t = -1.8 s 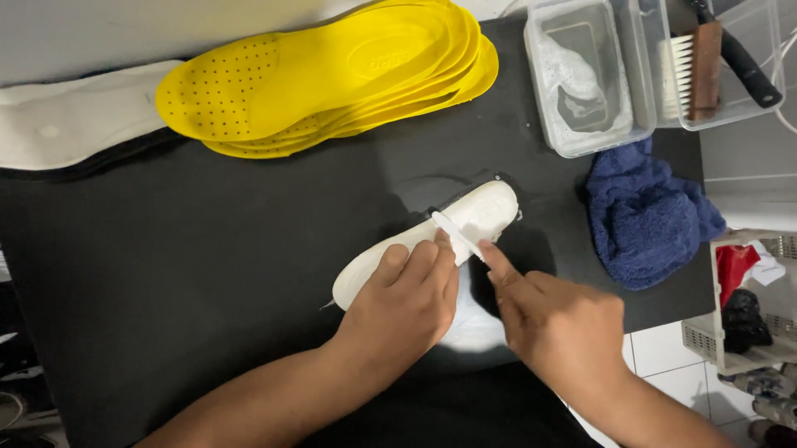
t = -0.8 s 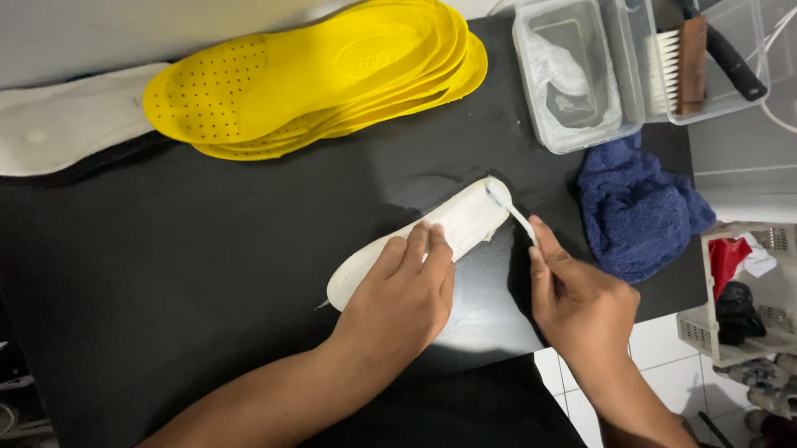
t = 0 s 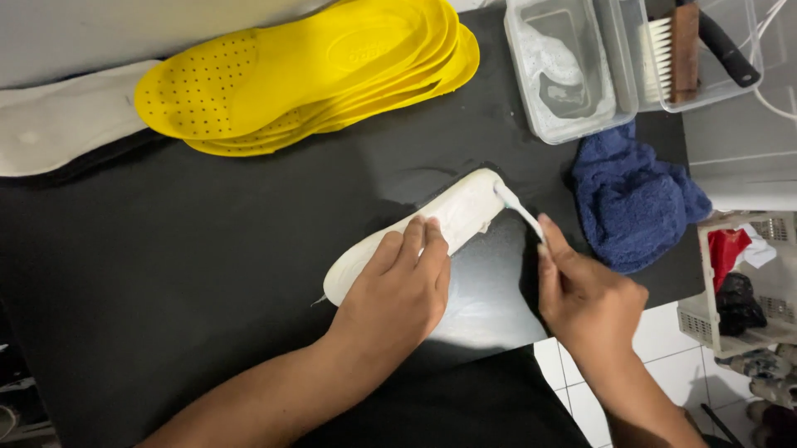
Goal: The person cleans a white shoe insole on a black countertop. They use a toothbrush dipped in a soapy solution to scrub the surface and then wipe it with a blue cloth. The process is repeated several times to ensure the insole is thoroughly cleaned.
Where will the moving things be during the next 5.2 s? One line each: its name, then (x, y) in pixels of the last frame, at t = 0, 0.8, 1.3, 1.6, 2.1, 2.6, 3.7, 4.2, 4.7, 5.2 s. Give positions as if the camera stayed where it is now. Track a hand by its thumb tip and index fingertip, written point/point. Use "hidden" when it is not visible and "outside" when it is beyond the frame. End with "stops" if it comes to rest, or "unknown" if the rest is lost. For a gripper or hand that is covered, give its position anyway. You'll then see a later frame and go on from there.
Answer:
small white shoe insole: (415, 235) (416, 235) (416, 236) (415, 234) (429, 250) (431, 263) (424, 224) (436, 219) stops
white and green toothbrush: (542, 235) (503, 217) (557, 218) (524, 228) (631, 120) (611, 116) (608, 150) (523, 229) (457, 244) (543, 223)
left hand: (418, 256)/(436, 233) (428, 264)/(435, 233) (416, 262)/(433, 236) (415, 240)/(426, 241) (448, 276)/(435, 238) (406, 240)/(431, 229) (404, 246)/(387, 235) (422, 248)/(411, 234) stops
right hand: (549, 248)/(547, 223) (515, 225)/(526, 264) (563, 235)/(564, 208) (534, 245)/(528, 224) (638, 144)/(652, 124) (639, 124)/(628, 112) (623, 163)/(622, 147) (537, 253)/(529, 220) (480, 279)/(464, 241) (551, 240)/(550, 215)

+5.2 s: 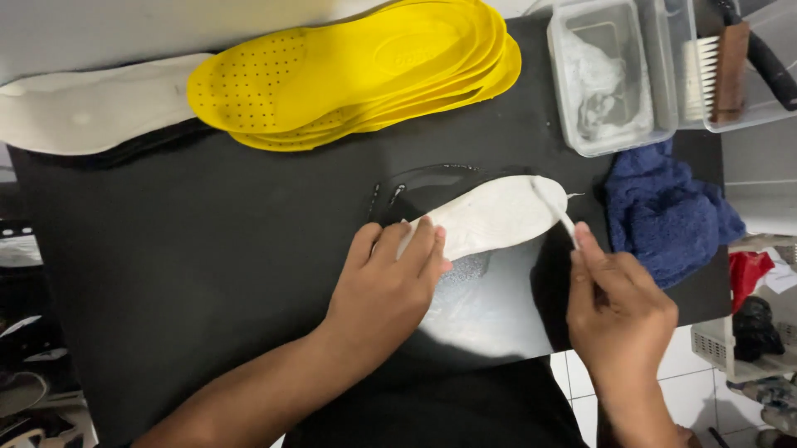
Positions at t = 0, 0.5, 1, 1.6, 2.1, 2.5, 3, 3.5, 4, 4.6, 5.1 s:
white and green toothbrush: (574, 235) (504, 243) (534, 239) (513, 269) (544, 258) (522, 252) (525, 223) (563, 221) (664, 150) (642, 144) (661, 163)
left hand: (450, 254)/(442, 234) (451, 257)/(452, 222) (452, 250)/(447, 224) (452, 254)/(447, 225) (449, 255)/(447, 223) (454, 254)/(442, 245) (451, 257)/(449, 227) (450, 257)/(446, 233) (434, 259)/(437, 239) (445, 255)/(442, 230) (433, 261)/(459, 234)
right hand: (580, 252)/(583, 228) (515, 275)/(504, 244) (545, 273)/(539, 236) (531, 310)/(519, 273) (564, 286)/(549, 265) (544, 291)/(529, 251) (523, 241)/(523, 263) (579, 247)/(564, 243) (673, 174)/(680, 140) (663, 164)/(649, 136) (683, 184)/(673, 159)

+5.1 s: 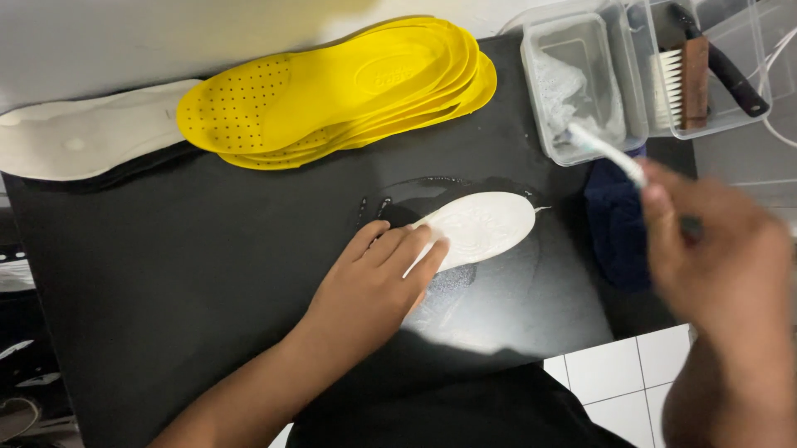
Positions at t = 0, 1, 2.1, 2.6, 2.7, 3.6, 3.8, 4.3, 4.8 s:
white and green toothbrush: (633, 171) (514, 262) (543, 234) (559, 265) (556, 269) (541, 243) (531, 248) (480, 253) (472, 247)
left hand: (421, 271)/(444, 244) (437, 270)/(458, 234) (443, 276)/(455, 252) (453, 277)/(494, 237) (463, 276)/(490, 235) (463, 272)/(494, 232) (461, 265)/(489, 234) (432, 282)/(448, 250) (434, 282)/(443, 250)
right hand: (653, 189)/(643, 166) (537, 293)/(523, 269) (558, 253)/(552, 228) (571, 286)/(568, 262) (568, 289)/(566, 267) (553, 269)/(548, 240) (545, 269)/(542, 243) (500, 288)/(478, 247) (495, 275)/(473, 240)

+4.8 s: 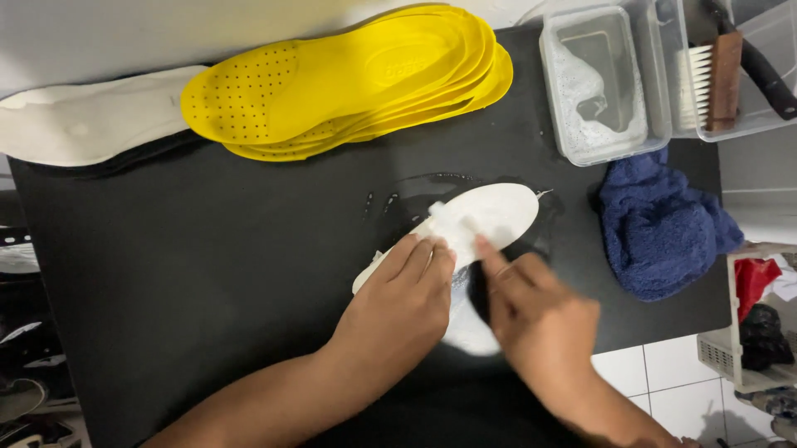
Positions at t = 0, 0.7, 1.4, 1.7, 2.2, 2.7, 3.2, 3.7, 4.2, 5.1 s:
small white shoe insole: (446, 241) (446, 243) (447, 243) (447, 242) (447, 242) (449, 241) (447, 242) (447, 244) (447, 247) (426, 266)
white and green toothbrush: (481, 245) (469, 258) (554, 265) (548, 250) (561, 227) (539, 239) (492, 245) (547, 249) (676, 120) (617, 96)
blue cloth: (664, 229) (664, 229) (664, 229) (664, 229) (664, 229) (664, 229) (664, 229) (664, 229) (664, 229) (572, 285)
left hand: (440, 280)/(451, 248) (436, 275)/(443, 262) (433, 273)/(448, 253) (436, 282)/(453, 255) (432, 279)/(447, 260) (443, 275)/(455, 249) (437, 278)/(455, 245) (438, 275)/(453, 252) (431, 272)/(448, 259) (384, 307)/(383, 290)
right hand: (503, 275)/(482, 238) (507, 285)/(471, 245) (574, 289)/(561, 263) (566, 279)/(552, 245) (573, 257)/(562, 222) (554, 264)/(546, 233) (511, 277)/(490, 239) (574, 285)/(552, 245) (675, 139)/(700, 132) (559, 308)/(577, 279)

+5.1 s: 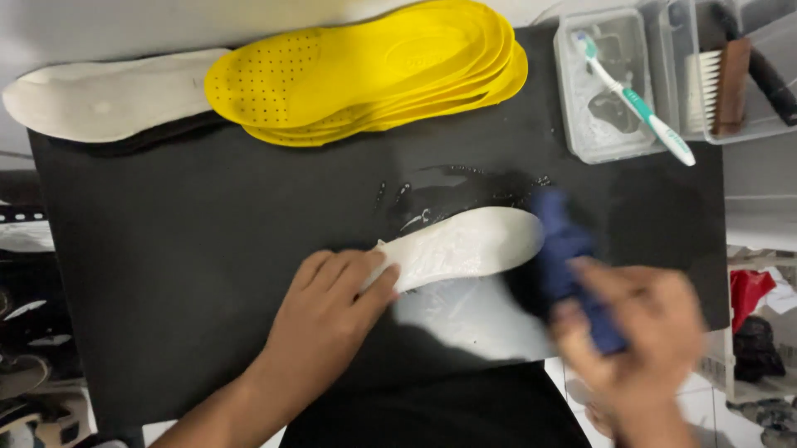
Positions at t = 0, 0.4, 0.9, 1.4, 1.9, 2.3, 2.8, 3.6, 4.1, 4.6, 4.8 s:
small white shoe insole: (436, 253) (442, 251) (440, 249) (431, 255) (440, 251) (449, 247) (504, 219) (451, 250) (457, 250) (449, 252) (442, 253)
blue cloth: (579, 274) (427, 258) (558, 248) (500, 246) (586, 225) (620, 237) (623, 237) (503, 234) (528, 253) (586, 257) (586, 241)
left hand: (393, 292)/(393, 275) (395, 287)/(381, 293) (394, 282)/(391, 274) (400, 284)/(391, 279) (401, 284)/(395, 275) (487, 296)/(474, 245) (521, 232)/(512, 217) (409, 251)/(402, 223) (408, 245)/(394, 229) (431, 305)/(454, 242) (424, 284)/(441, 228)
right hand: (565, 298)/(584, 270) (399, 300)/(386, 237) (544, 244)/(548, 202) (485, 273)/(488, 235) (581, 257)/(569, 212) (612, 250)/(630, 242) (619, 249)/(623, 254) (432, 292)/(447, 234) (471, 272)/(486, 220) (551, 300)/(589, 243) (575, 302)/(571, 226)

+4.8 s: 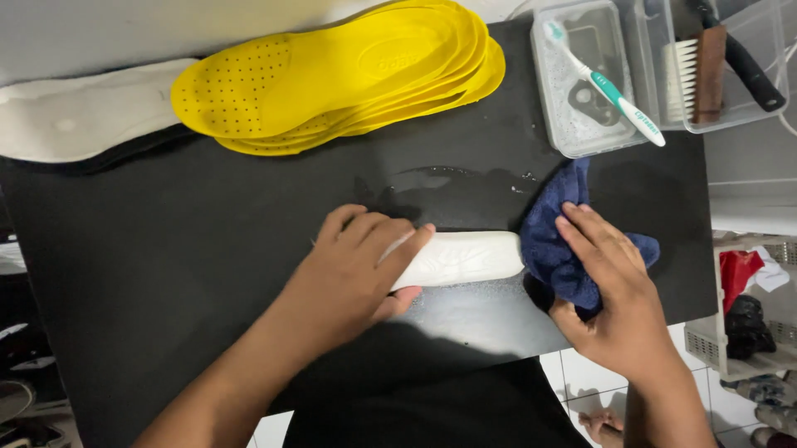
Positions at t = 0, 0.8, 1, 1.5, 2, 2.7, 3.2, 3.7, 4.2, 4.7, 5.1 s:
small white shoe insole: (430, 258) (381, 225) (389, 227) (411, 230) (437, 234) (431, 240) (427, 248) (434, 244) (433, 244) (432, 243) (481, 251)
blue cloth: (573, 240) (384, 313) (425, 305) (638, 226) (555, 286) (561, 318) (443, 244) (590, 229) (488, 232) (560, 237) (573, 239)
left hand: (414, 289)/(427, 233) (358, 264)/(323, 203) (370, 264)/(340, 205) (396, 258)/(378, 210) (415, 273)/(412, 224) (413, 289)/(386, 268) (403, 295)/(390, 234) (396, 289)/(389, 231) (395, 295)/(392, 234) (397, 297)/(387, 226) (403, 270)/(436, 244)
right hand: (565, 299)/(558, 224) (360, 391)/(319, 332) (416, 376)/(391, 316) (602, 257)/(609, 217) (513, 323)/(521, 291) (553, 321)/(548, 291) (408, 286)/(399, 244) (556, 223)/(563, 195) (446, 257)/(448, 212) (553, 217)/(557, 194) (552, 234)/(557, 216)

